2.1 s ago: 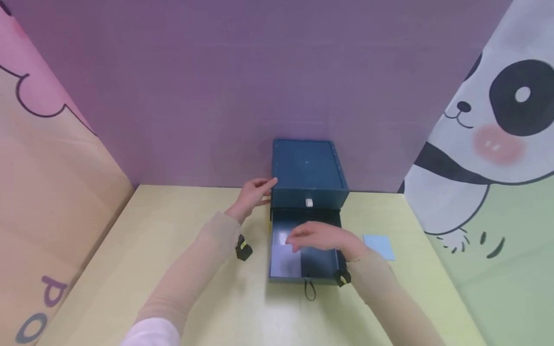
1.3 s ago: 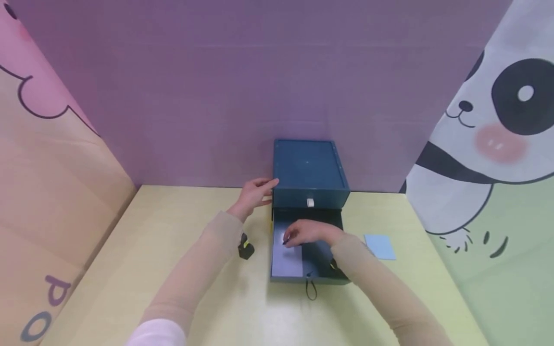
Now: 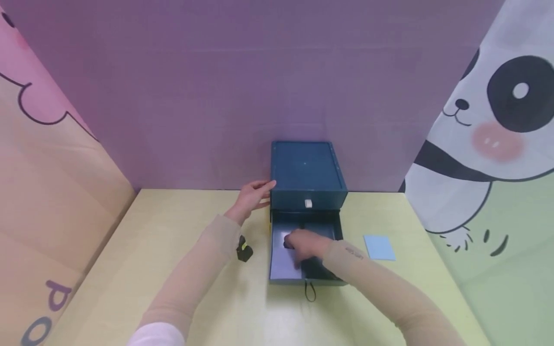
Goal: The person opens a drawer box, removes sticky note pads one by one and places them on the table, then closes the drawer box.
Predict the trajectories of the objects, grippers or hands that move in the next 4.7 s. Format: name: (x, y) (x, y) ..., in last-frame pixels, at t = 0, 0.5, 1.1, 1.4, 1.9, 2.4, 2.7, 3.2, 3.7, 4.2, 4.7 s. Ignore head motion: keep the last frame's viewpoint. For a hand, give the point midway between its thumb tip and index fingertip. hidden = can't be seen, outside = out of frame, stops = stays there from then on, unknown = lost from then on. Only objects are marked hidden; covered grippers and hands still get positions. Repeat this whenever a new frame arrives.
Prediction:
purple sticky note pad: (286, 262) (286, 263) (286, 263) (288, 260) (291, 257) (295, 252) (295, 246) (298, 239) (302, 235) (308, 237) (321, 241)
right hand: (294, 260) (294, 260) (292, 256) (293, 249) (297, 243) (301, 236) (301, 232) (306, 226) (309, 224) (317, 225) (328, 227)

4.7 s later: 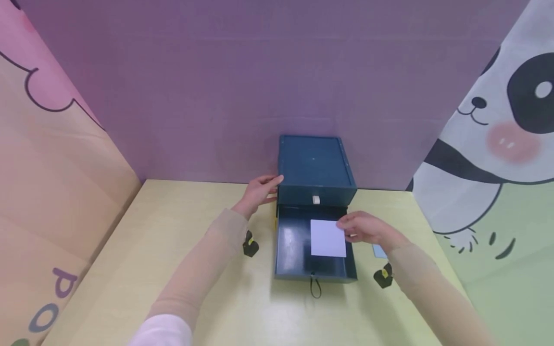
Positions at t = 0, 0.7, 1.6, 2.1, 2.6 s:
purple sticky note pad: (328, 238) (349, 244) (378, 252) (385, 263) (392, 273)
right hand: (335, 225) (354, 232) (387, 243) unknown

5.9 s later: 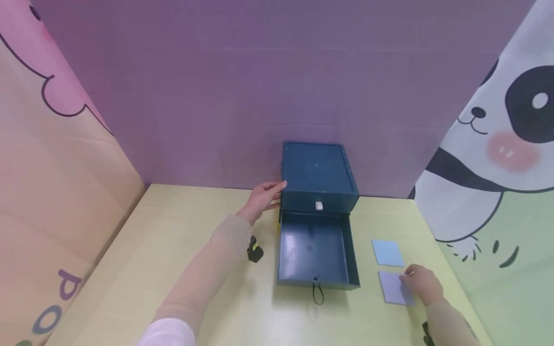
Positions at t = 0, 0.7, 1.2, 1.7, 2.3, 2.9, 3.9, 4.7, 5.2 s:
right hand: (405, 278) (405, 262) (390, 248) (373, 238) (350, 249) (340, 282) (320, 312) (315, 307) (317, 307)

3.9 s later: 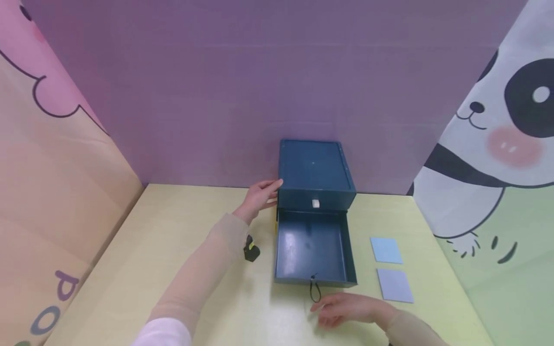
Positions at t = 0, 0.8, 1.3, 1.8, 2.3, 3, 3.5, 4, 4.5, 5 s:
dark blue drawer with black pull loop: (314, 250) (315, 251) (315, 249) (315, 248) (316, 247) (314, 245) (314, 241) stops
right hand: (318, 311) (313, 307) (314, 306) (315, 303) (314, 300) (312, 295) (311, 289) (310, 285) (311, 283) (311, 279)

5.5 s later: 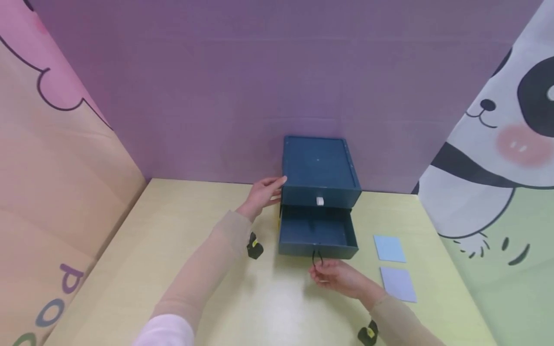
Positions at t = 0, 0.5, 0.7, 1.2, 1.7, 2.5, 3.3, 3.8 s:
dark blue drawer with black pull loop: (318, 233) (317, 231) (317, 229) (316, 228) (317, 226) (316, 223) (316, 220) (315, 217)
right hand: (314, 270) (313, 263) (312, 261) (312, 257) (312, 254) (311, 244) (310, 237) (310, 232)

